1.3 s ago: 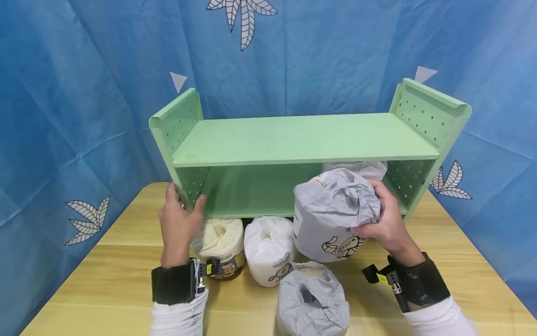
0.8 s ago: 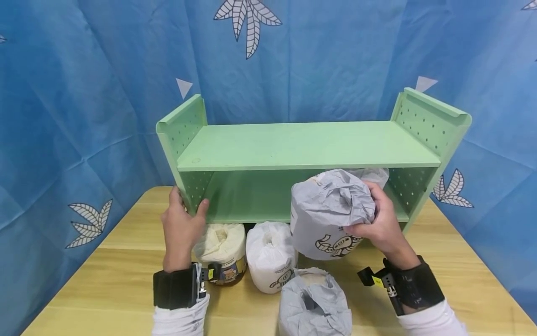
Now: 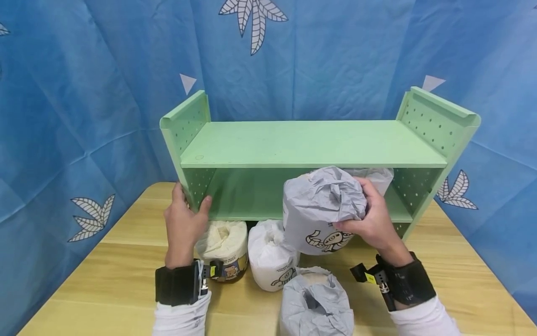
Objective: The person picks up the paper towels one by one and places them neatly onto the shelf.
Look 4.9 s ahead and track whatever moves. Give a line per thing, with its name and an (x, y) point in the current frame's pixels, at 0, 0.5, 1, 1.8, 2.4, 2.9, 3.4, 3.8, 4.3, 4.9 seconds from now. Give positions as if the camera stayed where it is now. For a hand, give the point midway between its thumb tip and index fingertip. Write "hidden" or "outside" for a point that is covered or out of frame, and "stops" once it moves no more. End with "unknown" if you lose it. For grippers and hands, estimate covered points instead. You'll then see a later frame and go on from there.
gray-wrapped paper roll with cartoon print: (322, 211) (313, 210) (306, 207) (302, 202) (301, 199) (300, 195) (298, 194) stops
right hand: (334, 202) (324, 201) (315, 198) (310, 191) (310, 188) (307, 186) (304, 187) (301, 184) (302, 182) (307, 180)

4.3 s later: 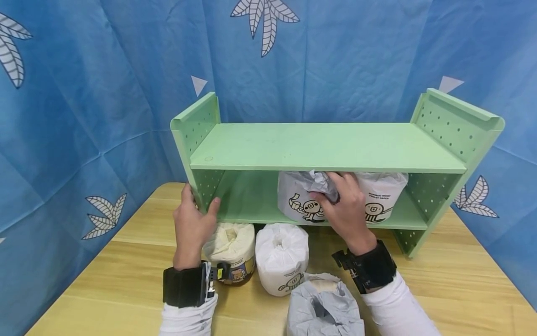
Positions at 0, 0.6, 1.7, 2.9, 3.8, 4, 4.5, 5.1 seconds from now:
left hand: (199, 191) (199, 190) (199, 189) (198, 190) (199, 195) (199, 202) (208, 221) (226, 241)
right hand: (312, 185) (317, 183) (344, 181) (443, 174) (439, 180) stops

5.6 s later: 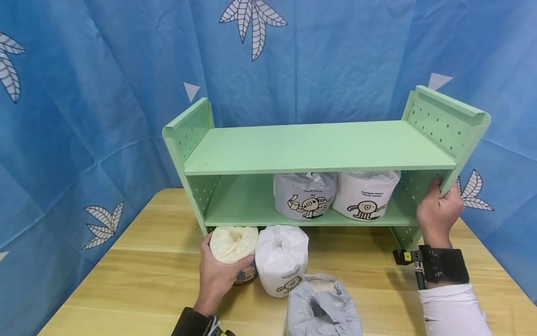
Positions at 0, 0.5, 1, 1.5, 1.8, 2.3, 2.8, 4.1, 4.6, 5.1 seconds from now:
left hand: (226, 245) (225, 244) (224, 241) (220, 247) (218, 249) (217, 247) (215, 237) (214, 222) (215, 219) (210, 214)

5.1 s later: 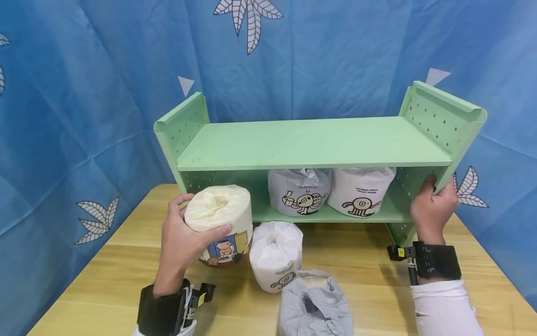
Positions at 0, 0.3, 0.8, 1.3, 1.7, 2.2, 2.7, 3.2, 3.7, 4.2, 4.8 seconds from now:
left hand: (203, 210) (201, 208) (199, 202) (206, 197) (212, 190) (217, 183) (215, 174) (220, 169) (225, 168) (227, 167) (230, 167)

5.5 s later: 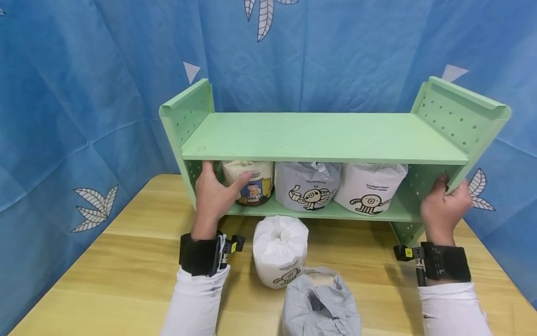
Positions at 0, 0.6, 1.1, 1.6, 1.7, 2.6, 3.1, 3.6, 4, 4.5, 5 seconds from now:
left hand: (227, 161) (233, 172) (251, 190) (275, 221) (277, 225) (276, 246) (276, 247) stops

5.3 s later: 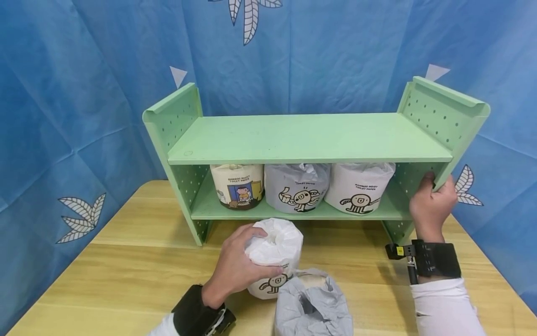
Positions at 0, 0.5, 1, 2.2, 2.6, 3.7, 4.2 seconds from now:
white-wrapped paper roll with cartoon print: (274, 259) (274, 260) (273, 256) (267, 246) (265, 242) (263, 237) (261, 235)
left hand: (269, 256) (268, 260) (267, 260) (260, 249) (258, 245) (255, 241) (253, 238)

